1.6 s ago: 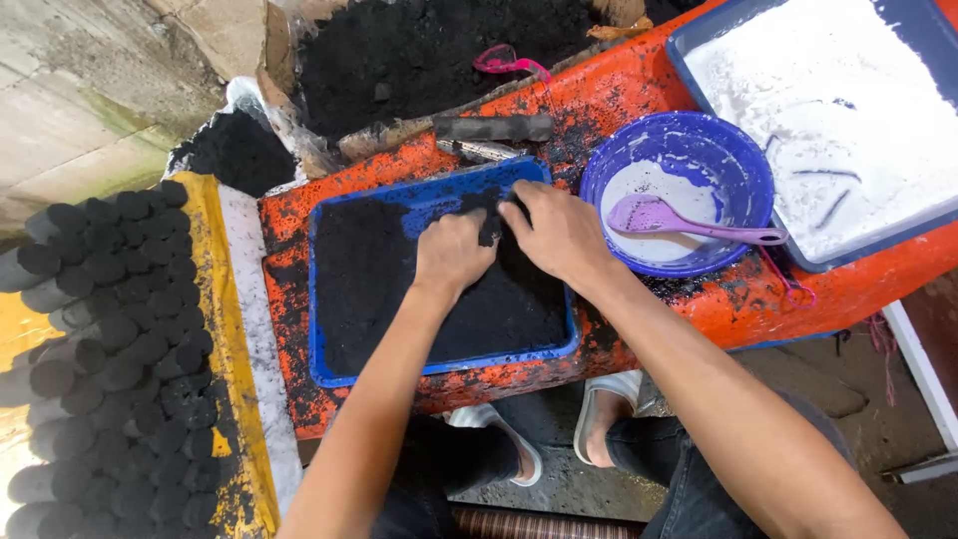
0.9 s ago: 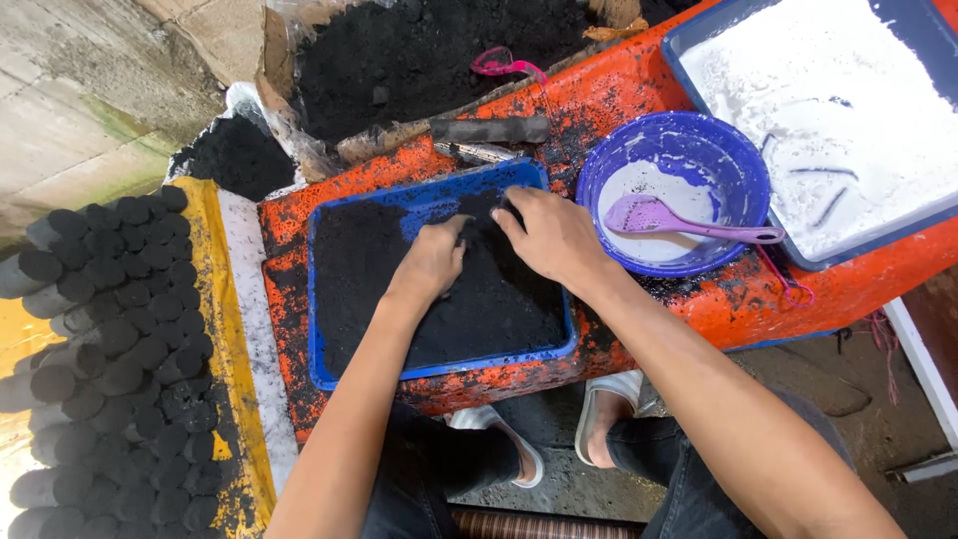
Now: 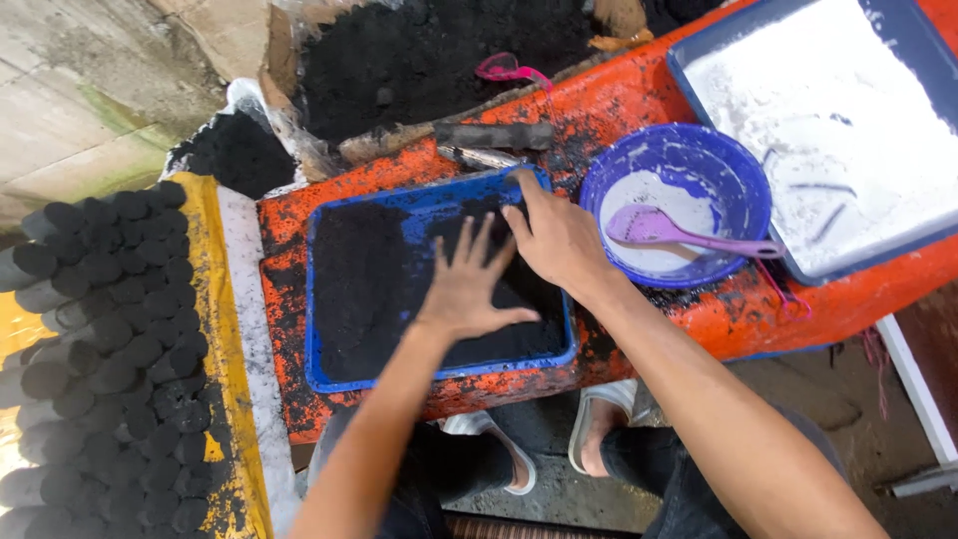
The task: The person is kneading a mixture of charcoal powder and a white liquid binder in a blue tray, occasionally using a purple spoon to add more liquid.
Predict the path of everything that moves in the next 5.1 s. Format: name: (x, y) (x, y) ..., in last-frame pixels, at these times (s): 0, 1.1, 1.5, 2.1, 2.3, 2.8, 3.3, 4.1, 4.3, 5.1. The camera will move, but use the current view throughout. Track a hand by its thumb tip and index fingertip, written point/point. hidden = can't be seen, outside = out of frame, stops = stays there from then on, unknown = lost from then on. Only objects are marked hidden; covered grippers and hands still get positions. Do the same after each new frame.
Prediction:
left hand: (542, 318)/(518, 241) (486, 249)/(476, 269) (484, 250)/(479, 238) (484, 255)/(484, 239) (494, 266)/(479, 268) (530, 302)/(512, 234) (490, 273)/(484, 280) (488, 270)/(490, 256) (492, 265)/(478, 299) (460, 262)/(459, 233)
right hand: (503, 212)/(514, 174) (503, 231)/(505, 197) (506, 231)/(511, 199) (501, 231)/(510, 199) (504, 231)/(510, 202) (497, 227)/(508, 197) (500, 230)/(506, 204) (505, 232)/(509, 206) (504, 233)/(508, 207) (470, 276)/(466, 245)

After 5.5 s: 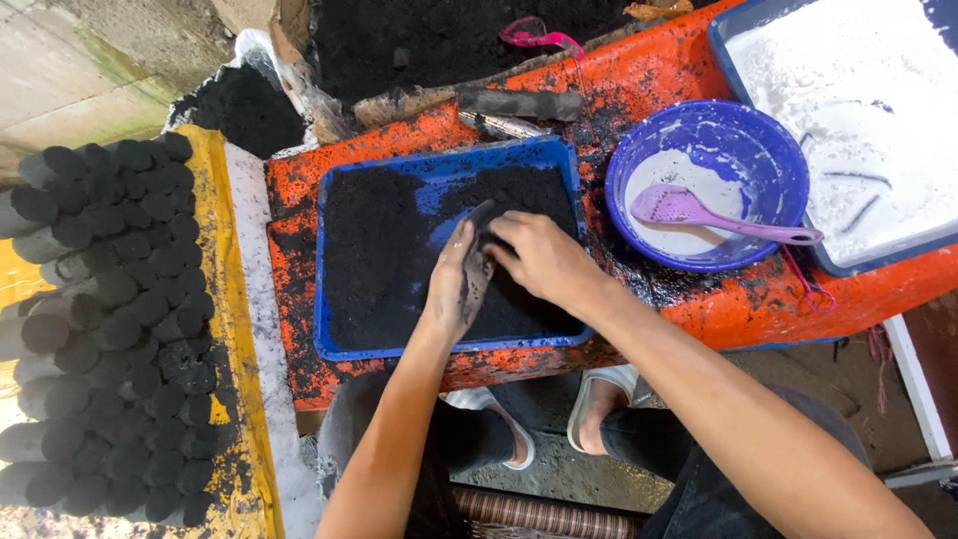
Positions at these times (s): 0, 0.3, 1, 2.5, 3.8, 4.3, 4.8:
left hand: (480, 221)/(485, 200) (477, 227)/(485, 218) (480, 252)/(482, 237) (504, 231)/(499, 241) (491, 229)/(486, 228) (492, 243)/(485, 224) (487, 228)/(478, 217)
right hand: (487, 248)/(486, 237) (495, 224)/(516, 248) (505, 228)/(509, 249) (519, 203)/(524, 186) (515, 206)/(520, 182) (520, 225)/(517, 197) (528, 273)/(534, 272)

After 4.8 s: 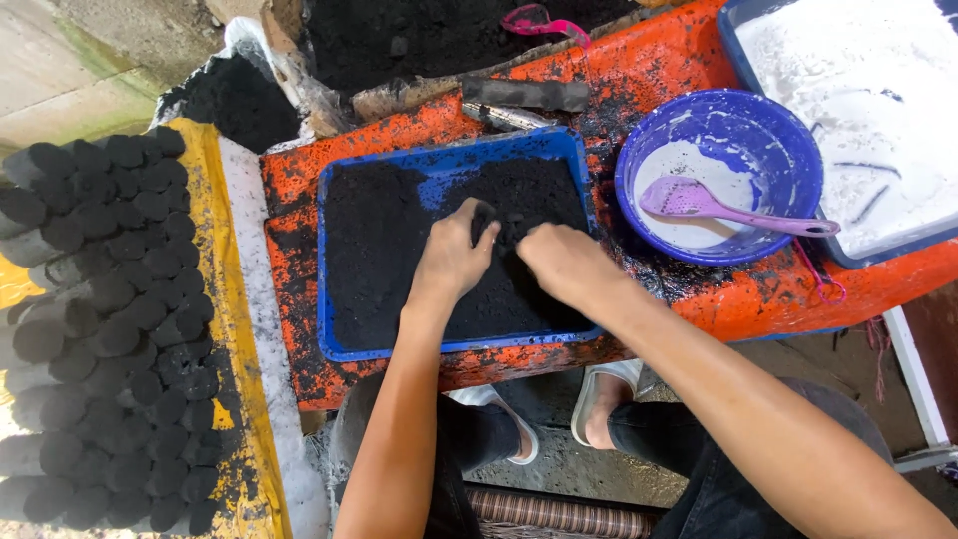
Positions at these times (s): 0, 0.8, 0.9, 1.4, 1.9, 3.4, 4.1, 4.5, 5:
left hand: (496, 223)/(486, 212) (510, 232)/(499, 215) (505, 229)/(492, 220) (528, 232)/(530, 202) (523, 234)/(522, 219) (502, 212)/(499, 221) (580, 281)/(539, 192) (532, 235)/(533, 207) (511, 222)/(511, 199)
right hand: (536, 268)/(542, 267) (530, 226)/(535, 234) (526, 220)/(533, 229) (527, 209)/(528, 177) (534, 200)/(537, 169) (537, 205)/(535, 172) (535, 185)/(546, 173) stops

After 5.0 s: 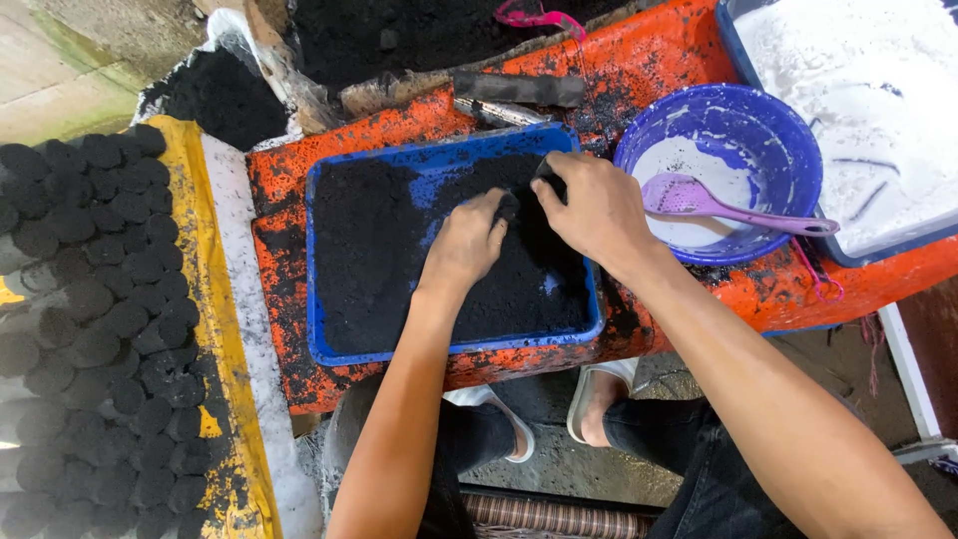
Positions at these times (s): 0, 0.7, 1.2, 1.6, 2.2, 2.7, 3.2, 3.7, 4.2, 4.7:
left hand: (505, 222)/(505, 198) (517, 217)/(508, 217) (514, 214)/(510, 211) (527, 215)/(520, 194) (526, 211)/(508, 216) (532, 243)/(521, 212) (526, 231)/(504, 217) (520, 222)/(500, 215) (529, 243)/(533, 212) (521, 234)/(517, 209)

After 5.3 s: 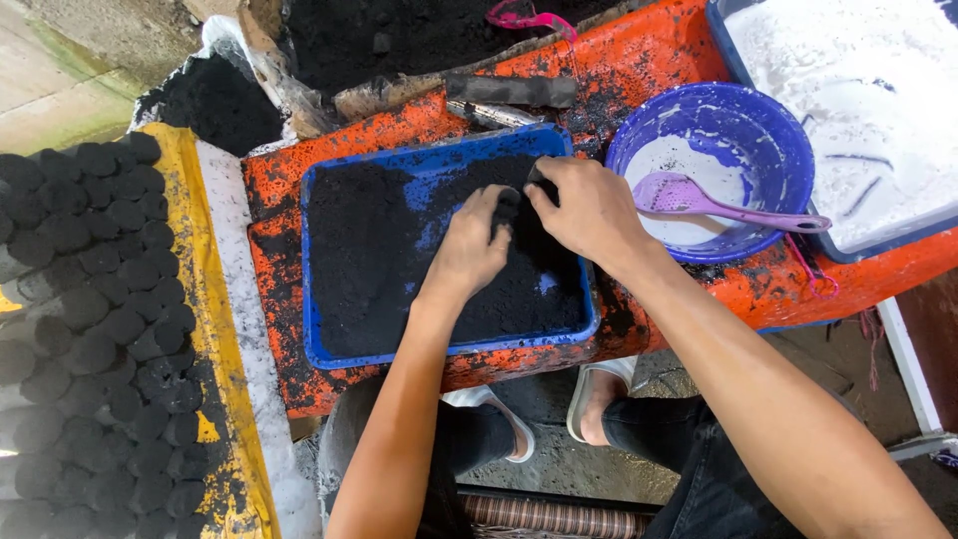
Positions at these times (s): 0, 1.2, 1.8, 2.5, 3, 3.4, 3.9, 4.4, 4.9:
left hand: (508, 222)/(514, 196) (511, 212)/(494, 218) (567, 265)/(529, 190) (519, 231)/(514, 188) (511, 225)/(509, 198) (517, 209)/(497, 237) (552, 262)/(542, 215) (515, 235)/(510, 191) (512, 255)/(457, 205)
right hand: (530, 190)/(537, 167) (527, 191)/(535, 169) (527, 190)/(537, 169) (530, 189)/(535, 172) (528, 190)/(536, 172) (530, 189)/(537, 169) (533, 183)/(542, 182) (533, 186)/(543, 192) (514, 209)/(520, 181)

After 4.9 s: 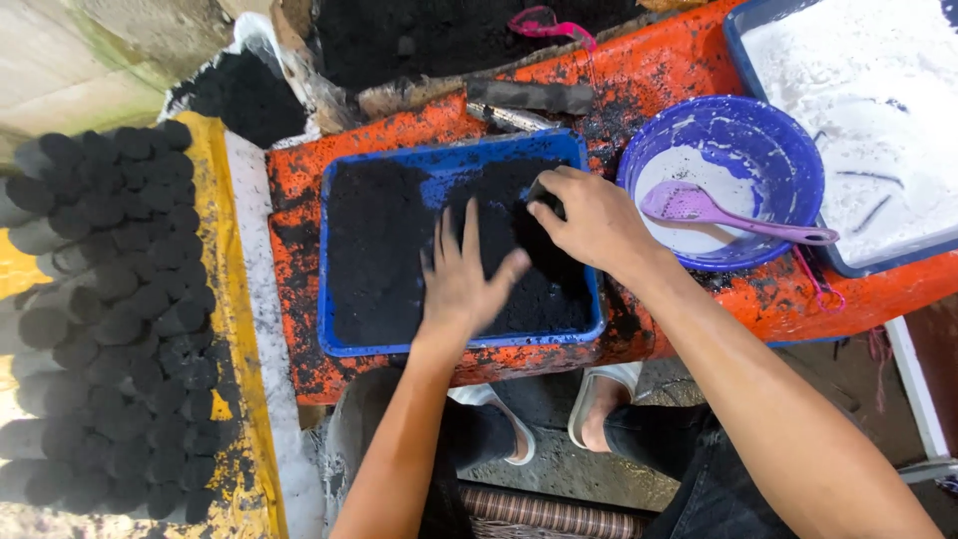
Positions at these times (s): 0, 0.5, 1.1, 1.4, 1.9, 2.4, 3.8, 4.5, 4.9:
left hand: (524, 251)/(472, 201) (539, 234)/(545, 211) (517, 233)/(521, 194) (531, 213)/(512, 210) (553, 281)/(521, 213) (532, 213)/(542, 180) (462, 182)/(469, 192) (490, 208)/(472, 213) (487, 219)/(475, 208)
right hand: (528, 206)/(535, 180) (538, 199)/(541, 176) (542, 196)/(548, 174) (543, 194)/(550, 172) (545, 193)/(553, 168) (550, 184)/(556, 164) (500, 241)/(489, 199) (507, 224)/(525, 234) (520, 217)/(525, 213)

